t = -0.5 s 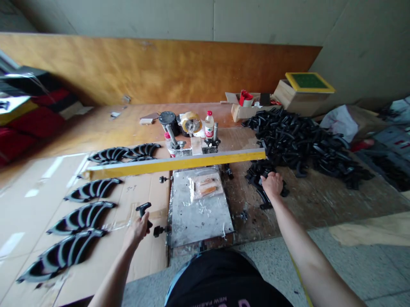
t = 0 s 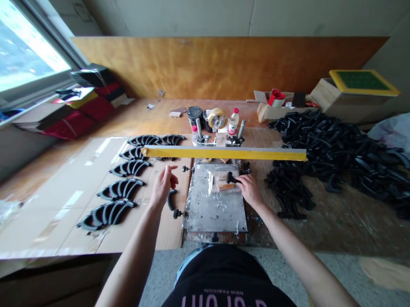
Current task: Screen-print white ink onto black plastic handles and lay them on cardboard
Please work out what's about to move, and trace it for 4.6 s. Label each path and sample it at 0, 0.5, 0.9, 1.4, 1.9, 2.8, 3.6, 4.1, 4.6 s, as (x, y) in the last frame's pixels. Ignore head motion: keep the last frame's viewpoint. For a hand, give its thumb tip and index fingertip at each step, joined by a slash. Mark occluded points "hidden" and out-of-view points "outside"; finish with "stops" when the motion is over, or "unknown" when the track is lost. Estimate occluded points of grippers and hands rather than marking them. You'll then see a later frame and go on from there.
screen-printing frame with green mesh: (222, 152) (219, 190) (219, 197) (220, 196) (223, 188) (213, 156) (226, 174) (220, 196) (221, 197)
small ink-covered squeegee: (221, 140) (221, 140) (218, 160) (213, 180) (221, 144) (221, 144) (221, 144) (217, 161) (212, 179)
black plastic handle: (233, 179) hidden hidden hidden hidden (160, 202) (163, 201) stops
left hand: (170, 167)/(177, 172) (178, 179)/(187, 181) (192, 196)/(191, 189) (192, 196)/(190, 191) (174, 177)/(185, 179) (166, 200)/(168, 212) (173, 161)/(187, 163) (192, 194)/(189, 187) (191, 194)/(190, 187)
right hand: (239, 183)/(236, 180) (247, 173)/(242, 178) (219, 165)/(218, 162) (222, 182)/(218, 183) (237, 148)/(237, 140) (266, 187)/(264, 187) (226, 182)/(223, 178) (220, 166)/(219, 162) (222, 182)/(218, 183)

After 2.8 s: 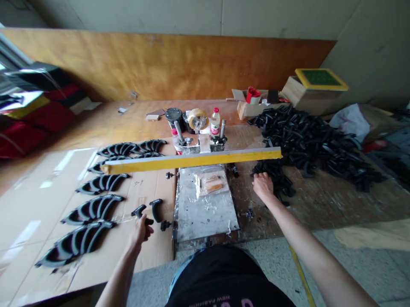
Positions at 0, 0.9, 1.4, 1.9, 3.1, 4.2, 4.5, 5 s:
screen-printing frame with green mesh: (197, 158) (212, 175) (209, 198) (210, 199) (203, 159) (208, 195) (208, 198) (208, 199)
small ink-covered squeegee: (204, 142) (204, 142) (201, 164) (197, 184) (201, 147) (201, 147) (198, 158) (194, 182)
black plastic handle: hidden hidden hidden hidden (181, 209) (141, 219) stops
left hand: (150, 213)/(154, 225) (151, 170)/(168, 170) (179, 201)/(175, 194) (178, 201)/(176, 194) (178, 206)/(186, 212) (160, 189)/(172, 188) (179, 203)/(175, 194) (178, 202)/(177, 195)
right hand: (252, 182)/(250, 182) (214, 183)/(210, 179) (206, 168)/(204, 164) (209, 184)/(205, 186) (211, 199)/(210, 199) (231, 175)/(227, 173) (208, 163)/(205, 153) (209, 183)/(208, 186)

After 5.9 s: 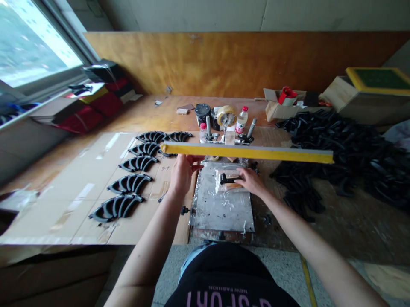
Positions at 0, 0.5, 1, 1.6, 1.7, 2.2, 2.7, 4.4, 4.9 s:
screen-printing frame with green mesh: (240, 153) (240, 153) (240, 153) (232, 185) (229, 194) (227, 195) (228, 195) (242, 148) (242, 148)
small ink-covered squeegee: (230, 136) (230, 136) (230, 136) (230, 136) (230, 136) (223, 180) (224, 174) (228, 142) (228, 142)
black plastic handle: (229, 180) (169, 204) (167, 205) (159, 206) stops
black plastic handle: hidden hidden (268, 184) hidden hidden hidden hidden hidden (152, 213)
left hand: (185, 151)/(194, 151) (175, 204)/(183, 208) (170, 193)/(168, 203) (189, 172)/(197, 176) (195, 187)/(197, 184) (200, 194)/(197, 187) (200, 192)/(197, 187) unknown
right hand: (241, 176)/(240, 170) (254, 193)/(249, 192) (268, 188)/(266, 183) (252, 173)/(247, 173) (256, 163)/(253, 157) (231, 182)/(228, 186) (227, 178)/(222, 175) (287, 200)/(282, 197) (235, 177)/(239, 180)

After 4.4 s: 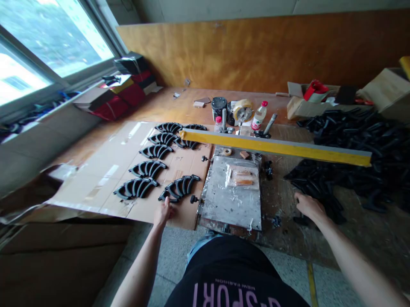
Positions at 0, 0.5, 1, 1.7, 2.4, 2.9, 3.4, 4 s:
screen-printing frame with green mesh: (259, 145) (259, 145) (243, 180) (237, 190) (240, 186) (258, 141) stops
small ink-covered squeegee: (245, 131) (245, 131) (245, 131) (239, 177) (246, 136) stops
black plastic handle: (184, 185) (184, 185) (184, 185) (184, 185) (184, 185) (184, 185) (184, 185) (176, 187)
black plastic handle: hidden (239, 176) hidden hidden hidden (239, 175) (163, 207) (151, 210)
right hand: (300, 204)/(295, 200) (247, 174)/(250, 177) (273, 162)/(269, 157) (242, 179)/(240, 182) (255, 143)/(256, 133) (245, 179)/(243, 176) (188, 191)/(187, 188) (187, 190)/(189, 187)

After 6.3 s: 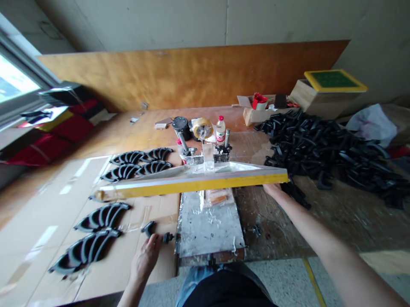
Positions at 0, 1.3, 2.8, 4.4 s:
screen-printing frame with green mesh: (202, 177) (216, 210) (220, 176) (214, 210)
left hand: (157, 240)/(161, 239) (166, 205)/(174, 201) (151, 179)/(165, 176) (165, 209)/(175, 203)
right hand: (259, 179)/(256, 180) (236, 174)/(235, 167) (233, 169)/(232, 166) unknown

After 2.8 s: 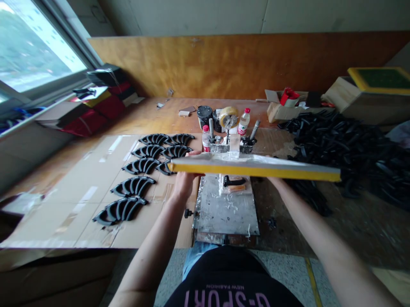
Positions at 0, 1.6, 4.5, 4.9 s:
screen-printing frame with green mesh: (243, 165) (234, 196) (240, 149) (235, 194)
left hand: (192, 155)/(200, 156) (198, 184)/(202, 182) (185, 158)/(191, 166) (196, 185)/(202, 183)

